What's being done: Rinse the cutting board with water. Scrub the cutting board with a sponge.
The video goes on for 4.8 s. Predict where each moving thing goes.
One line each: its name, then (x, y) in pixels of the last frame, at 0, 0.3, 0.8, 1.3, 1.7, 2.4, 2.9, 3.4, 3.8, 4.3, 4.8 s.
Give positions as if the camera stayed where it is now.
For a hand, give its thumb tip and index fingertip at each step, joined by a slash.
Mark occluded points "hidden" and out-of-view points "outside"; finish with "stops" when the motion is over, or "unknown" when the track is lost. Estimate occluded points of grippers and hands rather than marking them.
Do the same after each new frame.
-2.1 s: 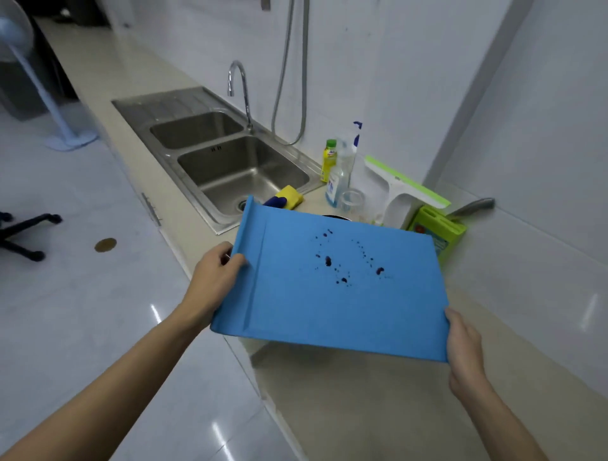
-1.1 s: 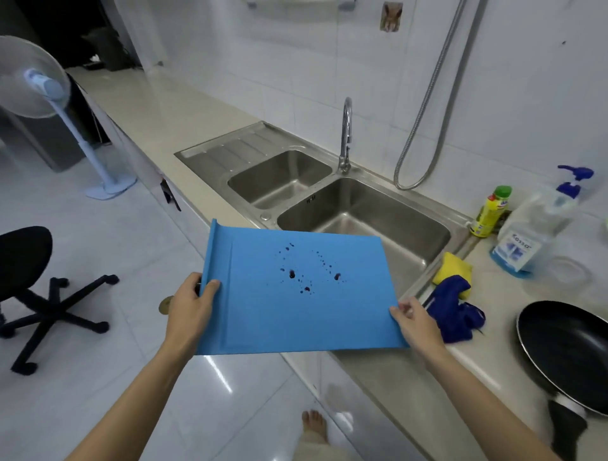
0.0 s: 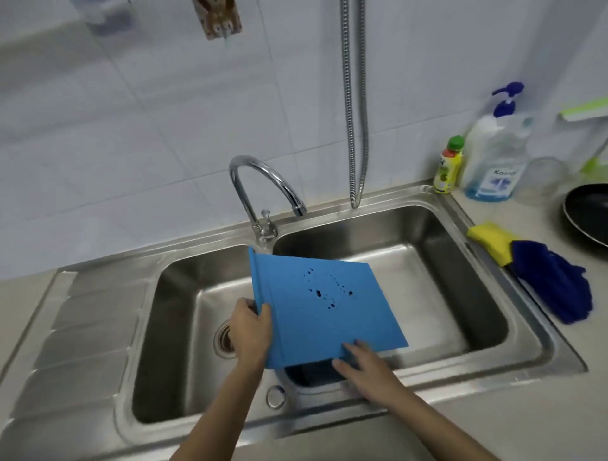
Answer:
blue cutting board: (323, 310) (308, 305) (299, 305) (303, 300) (296, 300) (309, 301) (313, 304) (315, 303) (319, 303) (318, 301) (311, 295)
yellow sponge: (494, 241) (494, 241) (494, 241) (494, 241) (494, 241) (494, 241) (494, 241) (494, 241) (467, 218) (327, 310) (275, 323)
chrome faucet handle: (267, 221) (267, 221) (267, 221) (267, 221) (265, 221) (268, 233) stops
left hand: (263, 304)/(260, 310) (264, 296)/(259, 300) (257, 302)/(250, 303) (266, 305)/(270, 304) (265, 302)/(268, 301) (269, 299)/(268, 302) (256, 320)/(263, 314) (252, 326)/(266, 312) (252, 327)/(267, 308) (266, 317)/(267, 311) (268, 310)/(267, 312)
right hand: (330, 355)/(342, 341) (299, 342)/(322, 338) (291, 347)/(314, 333) (305, 292)/(316, 289) (259, 211)/(260, 212) (281, 275)/(286, 254) (371, 341)/(370, 331) (468, 245)/(479, 230) (467, 224)/(480, 209) (321, 306)/(329, 298) (272, 325)/(283, 309)

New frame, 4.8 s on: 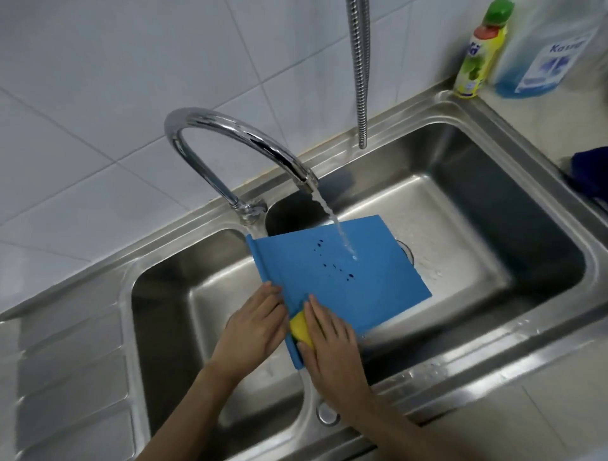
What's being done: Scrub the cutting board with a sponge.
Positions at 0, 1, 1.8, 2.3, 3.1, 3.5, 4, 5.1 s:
blue cutting board: (337, 280) (331, 283) (331, 284) (329, 284) (323, 291) (320, 291) (327, 291) (382, 303)
yellow sponge: (302, 329) (283, 259) (272, 233) (361, 268) (353, 256) (280, 255) (370, 296) (434, 300)
left hand: (289, 317)/(287, 315) (286, 313)/(282, 314) (290, 341)/(282, 315) (289, 351)/(282, 315) (291, 354)/(278, 323) (277, 344)/(275, 319) (285, 328)/(283, 320) (353, 241)/(339, 243)
right hand: (300, 334)/(304, 305) (286, 259)/(288, 243) (276, 234)/(277, 219) (359, 267)/(367, 266) (349, 255)/(355, 263) (286, 257)/(281, 240) (366, 292)/(371, 282) (436, 288)/(414, 282)

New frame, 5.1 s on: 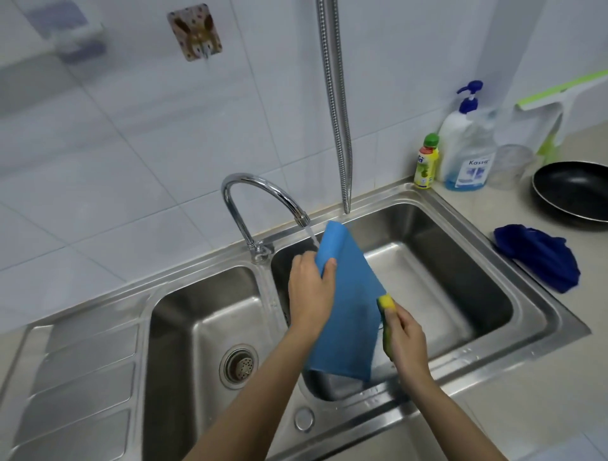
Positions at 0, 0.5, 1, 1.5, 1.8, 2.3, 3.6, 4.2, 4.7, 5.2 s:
blue cutting board: (347, 304) (307, 330) (321, 320) (323, 316) (317, 318) (319, 315) (317, 314) stops
yellow sponge: (386, 310) (312, 326) (297, 321) (289, 306) (313, 293) (317, 283) (366, 290) (340, 315) (307, 310) (339, 301)
left hand: (329, 258)/(321, 261) (264, 316)/(249, 310) (275, 317)/(258, 305) (282, 308)/(259, 302) (282, 308)/(258, 302) (282, 310)/(262, 296) stops
right hand: (386, 299)/(375, 301) (315, 326)/(314, 323) (306, 332)/(315, 323) (299, 325)/(303, 310) (319, 311)/(328, 297) (323, 298)/(335, 287) (372, 291)/(379, 299) (347, 324)/(360, 318) (313, 334)/(333, 317) (342, 314)/(362, 314)

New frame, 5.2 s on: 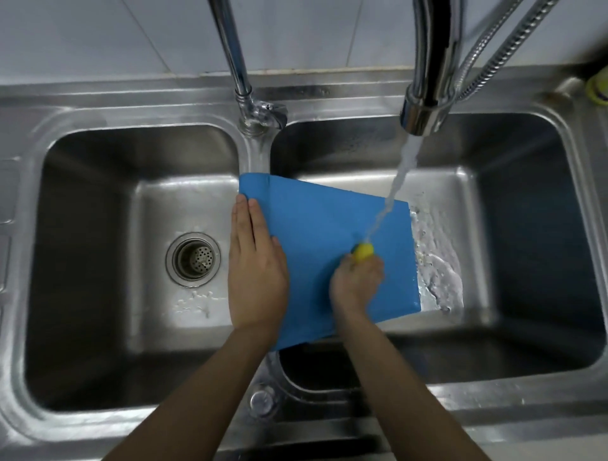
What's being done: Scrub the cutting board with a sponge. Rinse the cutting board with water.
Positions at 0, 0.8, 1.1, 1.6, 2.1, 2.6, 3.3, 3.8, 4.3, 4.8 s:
blue cutting board: (323, 257) (337, 257) (331, 259) (327, 266) (326, 262) (332, 261) (331, 260) (330, 259) (334, 269) (351, 283)
yellow sponge: (363, 253) (284, 206) (325, 191) (368, 280) (603, 187) outside outside stops
left hand: (267, 237)/(248, 203) (268, 236)/(251, 200) (271, 234)/(249, 199) (269, 235)/(249, 200) (273, 236)/(250, 200) (268, 234)/(246, 199) (269, 233)/(250, 197) (269, 232)/(249, 197) (270, 235)/(249, 198) (264, 340)/(282, 266)
right hand: (353, 255)/(376, 260) (282, 207)/(290, 177) (323, 194)/(337, 171) (366, 283)/(373, 268) outside (591, 182)/outside (322, 216)/(344, 190) (319, 269)/(353, 252) (339, 331)/(366, 310) (329, 345)/(340, 288)

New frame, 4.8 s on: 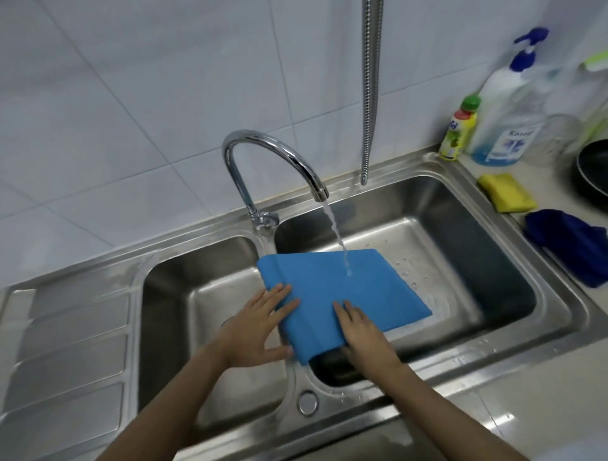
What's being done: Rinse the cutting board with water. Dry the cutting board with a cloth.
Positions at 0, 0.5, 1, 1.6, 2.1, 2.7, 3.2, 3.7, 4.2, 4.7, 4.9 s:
blue cutting board: (342, 298) (365, 259) (331, 290) (330, 300) (336, 295) (336, 292) (329, 308) (333, 307) (337, 308) stops
dark blue cloth: (570, 243) (570, 243) (570, 243) (570, 243) (570, 243) (570, 243) (570, 243) (570, 243) (570, 243) (548, 231) (549, 232)
chrome faucet handle: (268, 220) (268, 220) (268, 220) (268, 220) (268, 220) (268, 220) (265, 216) (266, 208) stops
left hand: (295, 343)/(296, 298) (333, 289)/(324, 271) (300, 275)/(296, 288) (275, 282)/(278, 300) (280, 278)/(281, 268) (283, 279)/(284, 278) (277, 300)/(278, 292) (280, 296)/(282, 295) (273, 306)/(275, 293) (276, 316)/(278, 297) (280, 317)/(280, 295)
right hand: (345, 352)/(340, 309) (374, 256)/(416, 226) (307, 298)/(332, 267) (306, 324)/(327, 293) (286, 287)/(288, 263) (314, 293)/(325, 271) (261, 216)/(266, 204) (282, 238)/(286, 223) (475, 284)/(474, 270) (548, 243)/(571, 219) (556, 243)/(572, 225)

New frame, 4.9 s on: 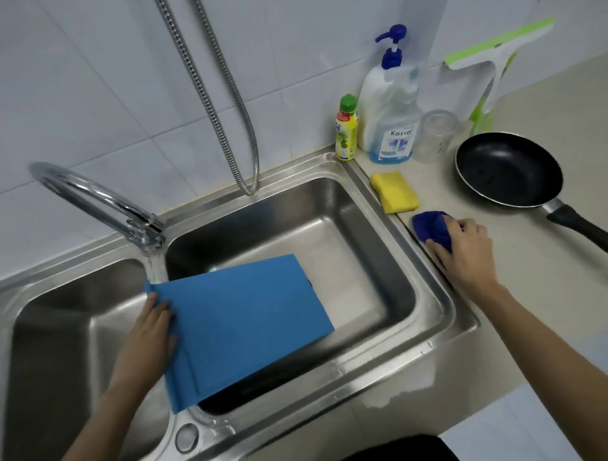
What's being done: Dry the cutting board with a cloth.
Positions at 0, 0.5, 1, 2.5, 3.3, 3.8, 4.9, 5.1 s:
blue cutting board: (239, 323) (241, 325) (240, 324) (208, 321) (209, 319) (212, 319) (208, 344) (200, 358)
dark blue cloth: (433, 229) (289, 341) (206, 338) (298, 296) (333, 290) (178, 284) (269, 344) (311, 315)
left hand: (168, 346)/(168, 322) (174, 344)/(173, 321) (169, 340)/(172, 329) (162, 322)/(160, 326) (160, 323)/(157, 327) (159, 338)/(160, 324) (156, 364)/(149, 342) (175, 369)/(161, 343)
right hand: (432, 243)/(447, 223) (265, 338)/(273, 317) (175, 358)/(200, 312) (268, 291)/(282, 290) (305, 289)/(317, 287) (155, 284)/(163, 270) (233, 339)/(236, 339) (294, 323)/(294, 315)

